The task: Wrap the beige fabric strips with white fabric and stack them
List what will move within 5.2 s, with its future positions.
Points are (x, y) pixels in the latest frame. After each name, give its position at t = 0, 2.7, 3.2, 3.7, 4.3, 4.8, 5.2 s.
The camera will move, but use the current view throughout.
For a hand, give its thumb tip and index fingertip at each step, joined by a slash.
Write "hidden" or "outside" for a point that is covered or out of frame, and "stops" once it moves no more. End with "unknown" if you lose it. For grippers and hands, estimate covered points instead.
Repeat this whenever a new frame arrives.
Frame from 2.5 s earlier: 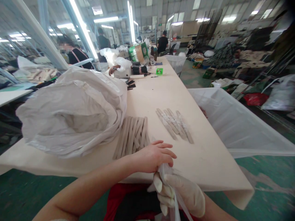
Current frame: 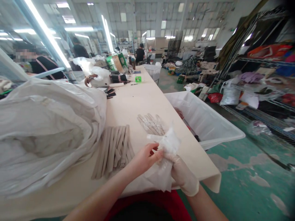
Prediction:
bunch of white fabric strips: (164, 157) (159, 169) (162, 175) (174, 157) (171, 144) (169, 148) (165, 144)
beige fabric strip: hidden hidden hidden hidden (147, 169) (149, 159) (152, 153)
left hand: (162, 151)/(162, 148) (153, 159)/(155, 157) (153, 158)/(156, 159) (112, 146)/(111, 144) (144, 168)/(148, 168) (145, 160)/(148, 159) (149, 163)/(151, 164)
right hand: (161, 153)/(160, 152) (154, 158)/(154, 164) (155, 166)/(157, 170) (174, 146)/(175, 147) (169, 138)/(168, 136) (162, 144)/(161, 142) (155, 150)/(154, 149)

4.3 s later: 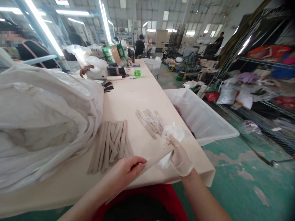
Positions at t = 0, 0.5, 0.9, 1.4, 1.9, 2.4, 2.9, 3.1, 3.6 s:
bunch of white fabric strips: (171, 141) (169, 145) (165, 140) (165, 145) (170, 149) (162, 153) (171, 152) (172, 157) (172, 155)
beige fabric strip: (145, 166) (148, 155) (150, 150) (157, 149) (146, 130) hidden hidden hidden hidden
left hand: (142, 165)/(146, 165) (144, 157)/(146, 156) (148, 160)/(150, 161) (155, 157)/(153, 166) (148, 135)/(150, 138) (160, 142)/(159, 145) (154, 139)/(159, 138) (158, 151)/(164, 152) (137, 143)/(141, 138)
right hand: (169, 134)/(167, 133) (162, 141)/(160, 139) (154, 147)/(152, 146) (163, 140)/(157, 142) (171, 136)/(164, 136) (158, 147)/(156, 145) (166, 145)/(168, 152) (170, 149)/(166, 153) (169, 157)/(169, 161)

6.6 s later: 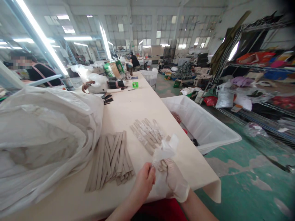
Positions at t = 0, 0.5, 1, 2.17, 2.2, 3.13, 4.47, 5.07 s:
bunch of white fabric strips: hidden (169, 162) (157, 176) (154, 176) (153, 178) (152, 187) (171, 155) (169, 150)
beige fabric strip: hidden hidden hidden hidden hidden hidden (145, 176) (137, 185)
left hand: (152, 166)/(153, 172) (153, 151)/(153, 148) (152, 154)/(155, 158) (144, 148)/(144, 153) (144, 149)/(144, 153) (145, 153)/(145, 158) (143, 181)/(147, 183) (140, 183)/(142, 181)

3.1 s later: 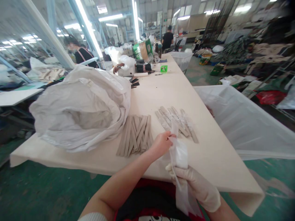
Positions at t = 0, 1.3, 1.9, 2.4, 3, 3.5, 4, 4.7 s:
bunch of white fabric strips: (181, 169) (208, 146) (207, 140) (205, 143) (198, 146) (188, 148) (212, 137) (189, 157)
beige fabric strip: hidden (175, 157) (167, 162) (175, 156) (178, 151) (171, 159) (179, 157) (177, 155)
left hand: (175, 137)/(174, 142) (175, 161)/(177, 164) (172, 161)/(172, 161) (176, 159)/(175, 162) (175, 157)/(174, 147) (179, 155)/(177, 146) (177, 162)/(179, 157) (175, 160)/(172, 150)
right hand: (172, 167)/(170, 171) (204, 135)/(199, 137) (200, 138)/(196, 136) (191, 141)/(187, 140) (193, 137)/(189, 137) (181, 146)/(176, 152) (201, 136)/(201, 140) (189, 143)/(185, 150)

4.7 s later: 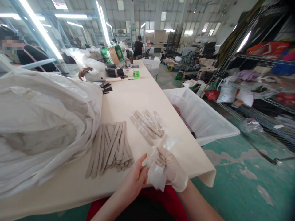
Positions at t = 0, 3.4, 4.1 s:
bunch of white fabric strips: (159, 161) (158, 184) (173, 181)
left hand: (147, 167)/(146, 156) (157, 161)/(159, 169) (162, 165)/(162, 164)
right hand: (157, 147)/(156, 154) (150, 179)/(140, 186) (178, 153)/(170, 162)

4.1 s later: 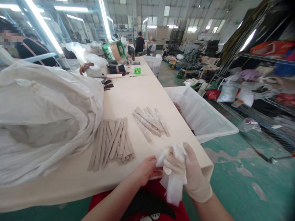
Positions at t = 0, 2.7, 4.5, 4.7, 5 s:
bunch of white fabric strips: (173, 172) (164, 180) (165, 167) (165, 164) (166, 157)
left hand: (163, 158)/(163, 157) (164, 165)/(167, 173) (157, 145)/(159, 144) (130, 138)/(130, 136) (115, 134)/(114, 136)
right hand: (179, 145)/(171, 153) (166, 151)/(165, 152) (165, 148)/(164, 149) unknown

